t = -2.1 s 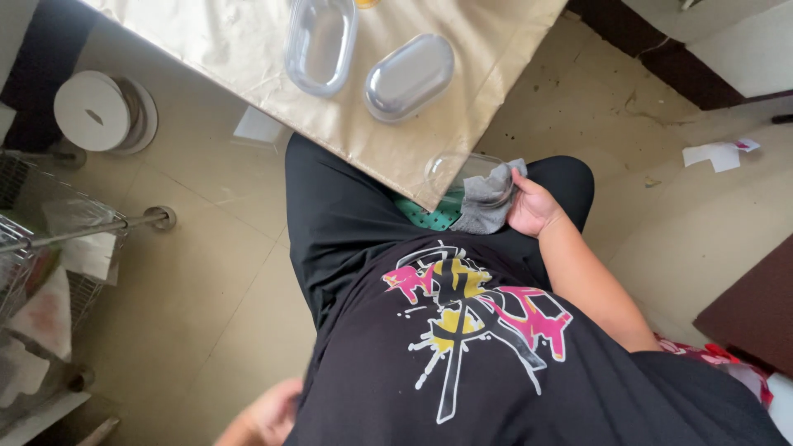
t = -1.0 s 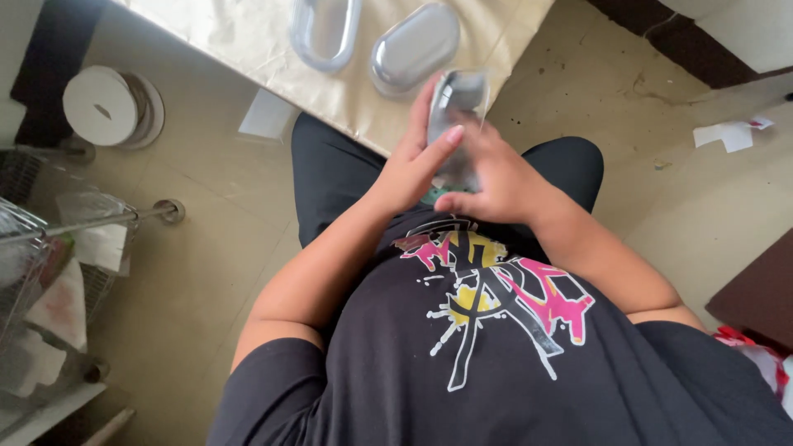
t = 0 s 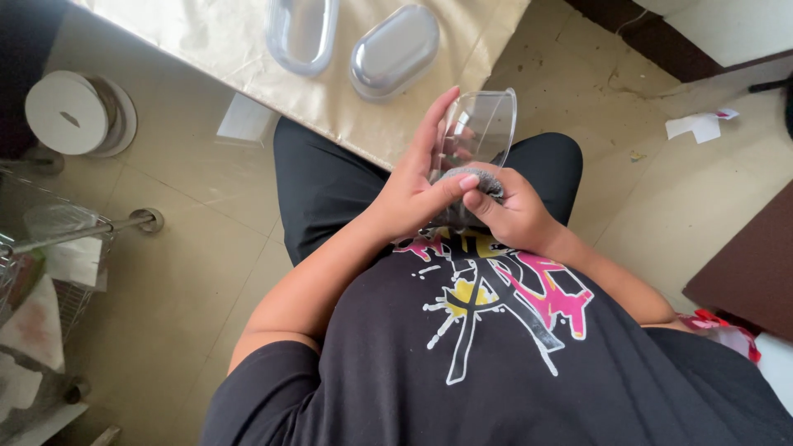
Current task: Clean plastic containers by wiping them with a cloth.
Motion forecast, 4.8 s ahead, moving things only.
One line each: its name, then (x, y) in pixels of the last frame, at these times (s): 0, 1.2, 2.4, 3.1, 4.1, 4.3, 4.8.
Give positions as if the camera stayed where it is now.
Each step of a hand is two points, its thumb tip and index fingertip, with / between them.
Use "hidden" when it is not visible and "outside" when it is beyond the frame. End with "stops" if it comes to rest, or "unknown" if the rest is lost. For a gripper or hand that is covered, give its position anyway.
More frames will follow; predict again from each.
clear oval plastic container: (473, 146) (460, 141) (465, 118) (451, 123) (457, 131) stops
gray cloth: (477, 187) (491, 165) (497, 164) (492, 162) (485, 169) stops
left hand: (475, 184)/(452, 91) (466, 175)/(430, 94) (439, 166)/(446, 169) (440, 171)/(450, 177) (453, 185)/(442, 188) (446, 184)/(442, 190) (441, 175)/(449, 184)
right hand: (465, 197)/(453, 186) (483, 166)/(489, 131) (466, 171)/(480, 162) (459, 172)/(472, 162) stops

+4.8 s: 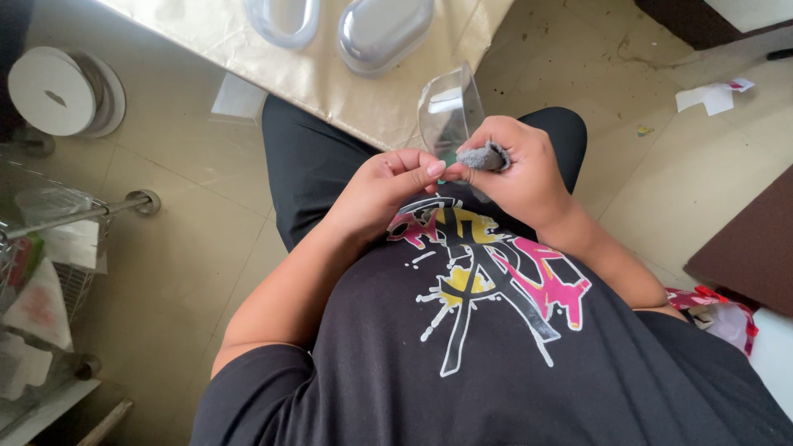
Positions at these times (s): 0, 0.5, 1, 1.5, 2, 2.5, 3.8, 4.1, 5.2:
clear oval plastic container: (450, 119) (450, 114) (449, 123) (451, 126) (446, 140) (447, 139) (453, 120) stops
gray cloth: (483, 159) (480, 164) (485, 160) (484, 160) (473, 185) (472, 185) (484, 163) (480, 161) (491, 157)
left hand: (436, 167)/(445, 177) (447, 179)/(438, 180) (446, 182)/(437, 189) (434, 170)/(440, 180) (442, 193)/(445, 200) (449, 201)/(440, 204) (437, 172)/(444, 181) (444, 177)/(440, 181) (411, 153)/(422, 164)
right hand: (451, 169)/(472, 155) (458, 168)/(471, 151) (452, 174)/(474, 158) (451, 175)/(473, 159) (455, 192)/(466, 176) (456, 194)/(465, 177) (455, 176)/(465, 158) (452, 172)/(466, 155) (462, 156)/(472, 146)

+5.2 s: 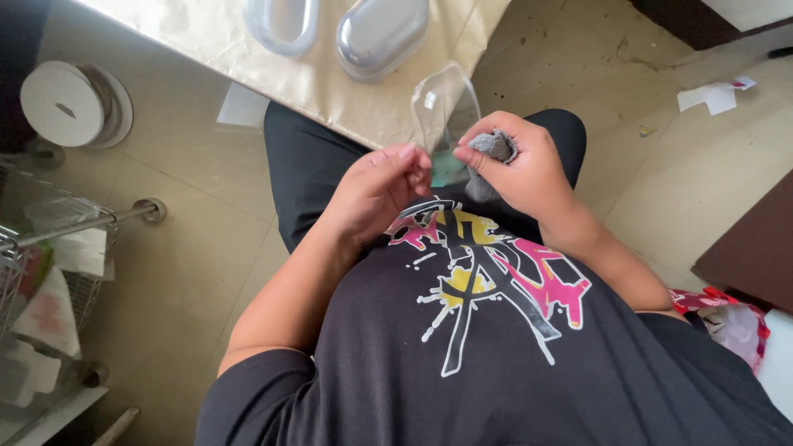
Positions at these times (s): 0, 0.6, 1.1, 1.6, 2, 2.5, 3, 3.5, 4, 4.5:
clear oval plastic container: (446, 119) (453, 110) (463, 112) (467, 120) (465, 112) (433, 156) (433, 164) (429, 173) stops
gray cloth: (488, 156) (483, 174) (488, 182) (492, 190) (490, 183) (481, 199) (475, 206) (463, 209) stops
left hand: (409, 153)/(420, 164) (441, 192)/(398, 83) (450, 203)/(408, 92) (452, 217)/(413, 104) (450, 201)/(410, 94) (422, 151)/(429, 134) (420, 159)/(432, 140) (412, 150)/(418, 142) (413, 141)/(409, 138) (406, 142)/(411, 133)
right hand: (459, 155)/(469, 145) (522, 115)/(498, 133) (531, 118)/(510, 146) (533, 124)/(514, 154) (531, 125)/(507, 122) (463, 160)/(442, 151) (459, 173)/(435, 156) (450, 188)/(421, 157) (451, 185)/(424, 138) (446, 189)/(420, 145)

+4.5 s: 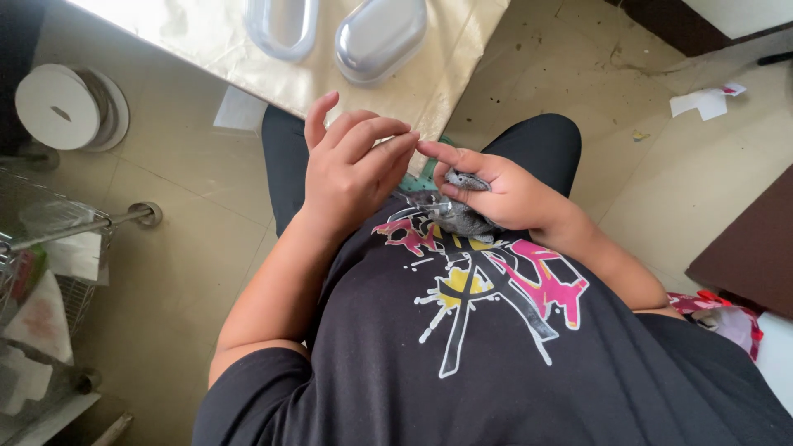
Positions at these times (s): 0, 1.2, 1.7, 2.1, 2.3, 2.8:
clear oval plastic container: (428, 176) (476, 111) (486, 100) (484, 100) (481, 104) (490, 96)
gray cloth: (463, 213) (476, 147) (475, 145) (558, 108) (558, 108) (561, 113)
left hand: (406, 145)/(411, 136) (396, 139)/(407, 147) (397, 145)/(411, 155) (424, 189)/(413, 200) (427, 200)/(417, 210) (421, 189)/(421, 202)
right hand: (445, 192)/(420, 148) (472, 156)/(421, 148) (471, 155)/(419, 162) (480, 160)/(418, 195) (478, 167)/(419, 202) (483, 157)/(415, 194)

